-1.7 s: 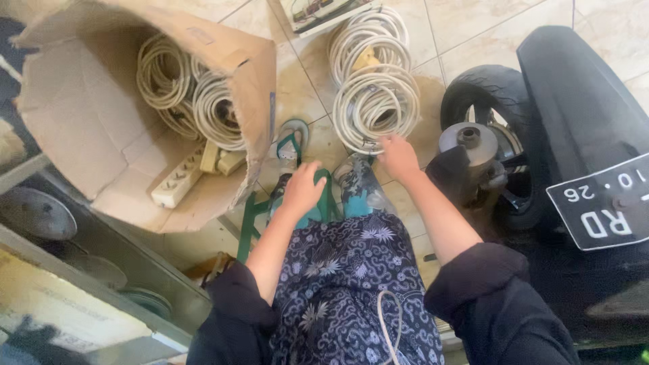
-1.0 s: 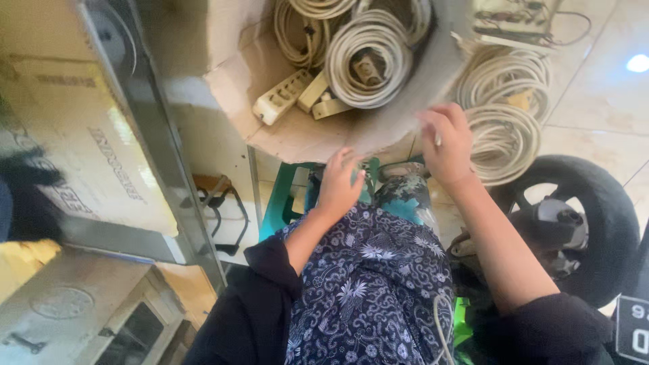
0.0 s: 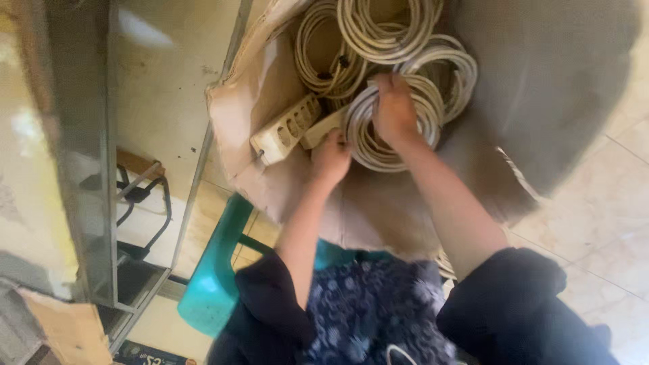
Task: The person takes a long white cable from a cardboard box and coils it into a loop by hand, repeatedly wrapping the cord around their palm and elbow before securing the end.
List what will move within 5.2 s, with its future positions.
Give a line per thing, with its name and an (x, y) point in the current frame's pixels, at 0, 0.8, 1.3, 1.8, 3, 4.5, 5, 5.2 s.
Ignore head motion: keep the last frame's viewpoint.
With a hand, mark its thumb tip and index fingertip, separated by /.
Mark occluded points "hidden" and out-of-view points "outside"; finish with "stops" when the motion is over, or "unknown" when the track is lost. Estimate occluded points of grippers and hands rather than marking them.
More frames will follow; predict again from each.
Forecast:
long white cable: (386, 22) (426, 153) hidden hidden hidden hidden hidden hidden
left hand: (353, 139)/(345, 127) (366, 242)/(363, 226) unknown
right hand: (379, 94)/(382, 72) (453, 211)/(469, 183) unknown

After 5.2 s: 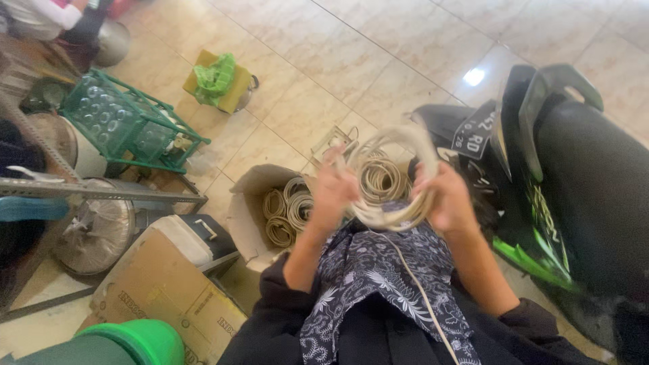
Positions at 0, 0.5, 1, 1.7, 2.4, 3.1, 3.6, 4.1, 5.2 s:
long white cable: (391, 177) (399, 150) (388, 161) (355, 167) (342, 174) (353, 172) (373, 178) (352, 172) (348, 183)
left hand: (354, 179)/(343, 147) (330, 157)/(316, 129) (310, 136)/(300, 110) (189, 182)/(150, 165) (268, 175)/(243, 156) (272, 173)/(278, 178) (337, 197)/(325, 190) (320, 181)/(326, 183) (332, 174)/(359, 176)
right hand: (420, 186)/(418, 165) (438, 165)/(444, 159) (416, 181)/(420, 179) (470, 143)/(463, 146) (414, 164)/(411, 170) (414, 124)/(412, 132) (452, 138)/(448, 142) (432, 162)/(427, 165) (372, 210)/(370, 198)

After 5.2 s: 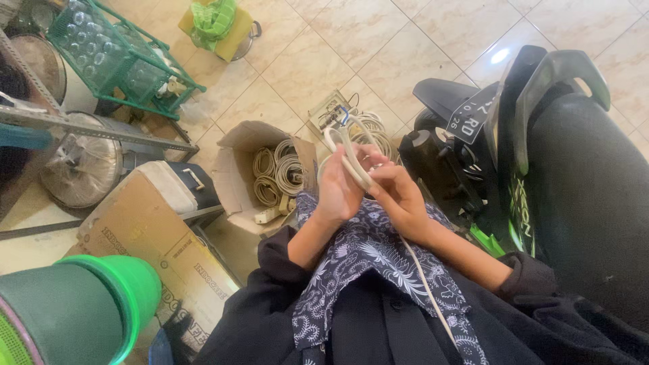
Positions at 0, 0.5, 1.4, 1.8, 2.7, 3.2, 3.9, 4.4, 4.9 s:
long white cable: (352, 158) (349, 157) (354, 154) (366, 164) (369, 165) (376, 161) (407, 169) (432, 167) (439, 177)
left hand: (336, 146)/(365, 152) (367, 169)/(387, 151) (381, 177)/(378, 148) (377, 165)/(393, 152) (359, 151)/(366, 140) (371, 159)/(363, 121) (362, 173)/(369, 173) (386, 158)/(391, 167) (397, 162)/(395, 179)
right hand: (373, 190)/(373, 177) (378, 182)/(376, 174) (372, 184)/(374, 153) (387, 186)/(388, 166) (416, 177)/(416, 151) (391, 183)/(393, 154) (427, 188)/(428, 174) (488, 179)/(471, 185) (487, 186)/(519, 147)

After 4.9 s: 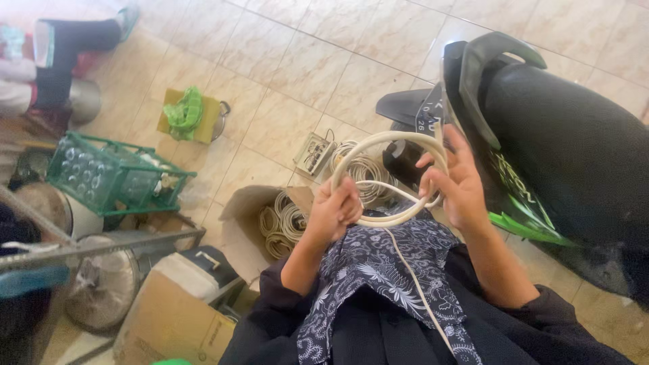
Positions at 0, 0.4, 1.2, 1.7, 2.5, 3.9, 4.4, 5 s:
long white cable: (389, 178) (388, 186) (380, 189) (450, 180) (373, 193) (434, 178) (427, 184) (401, 140)
left hand: (349, 180)/(353, 196) (341, 175)/(345, 194) (378, 196)/(404, 218) (347, 171)/(359, 167) (399, 176)/(395, 157) (396, 244)/(398, 243) (414, 200)/(423, 169) (383, 137)/(393, 148)
right hand: (431, 170)/(445, 126) (439, 181)/(427, 173) (415, 213)/(423, 215) (524, 184)/(514, 187) (416, 209)/(417, 208) (428, 200)/(424, 190) (427, 213)/(421, 193) (416, 220)/(408, 221)

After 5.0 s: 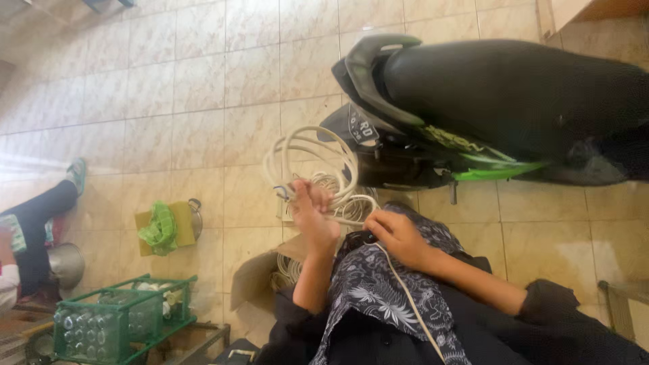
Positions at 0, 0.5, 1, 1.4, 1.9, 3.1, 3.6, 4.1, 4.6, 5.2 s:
long white cable: (316, 170) (352, 174) (393, 168) (401, 194) (397, 213) (388, 193) (439, 196) (486, 238) (433, 220) (404, 207)
left hand: (296, 178)/(311, 181) (342, 198)/(352, 195) (345, 198)/(344, 207) (363, 248)/(362, 245) (346, 216)/(356, 226) (326, 180)/(383, 182) (332, 191)/(402, 220) (463, 247)/(464, 250) (425, 233)/(428, 235) (404, 220)/(402, 220)
right hand: (371, 226)/(368, 229) (419, 174)/(401, 182) (513, 145)/(484, 141) (466, 153)/(454, 141) (407, 209)/(403, 161) (417, 168)/(402, 150) (496, 183)/(504, 170) (525, 229)/(533, 220) (452, 205)/(454, 206) (415, 192)/(414, 187)

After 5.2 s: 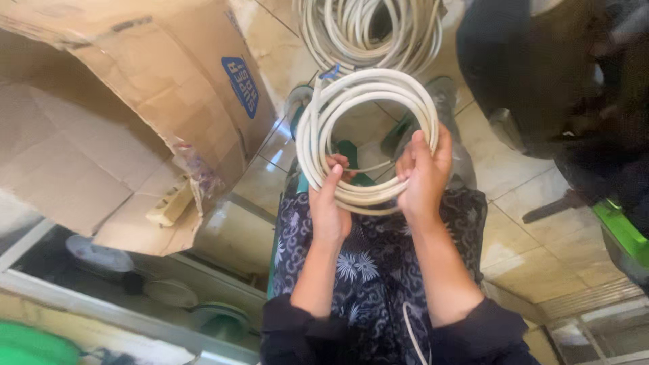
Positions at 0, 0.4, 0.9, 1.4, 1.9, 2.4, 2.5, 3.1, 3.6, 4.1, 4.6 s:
long white cable: (367, 137) (380, 114) (384, 112) (384, 128) (432, 290) outside outside outside outside outside outside
left hand: (338, 162)/(334, 156) (357, 140)/(351, 133) (346, 134)/(352, 153) (347, 157)/(348, 159) (389, 347)/(387, 328) outside outside outside outside outside outside
right hand: (419, 134)/(425, 123) (430, 116)/(436, 111) (435, 118)/(435, 107) (432, 138)/(437, 128) (473, 283)/(494, 256) outside outside outside outside outside outside

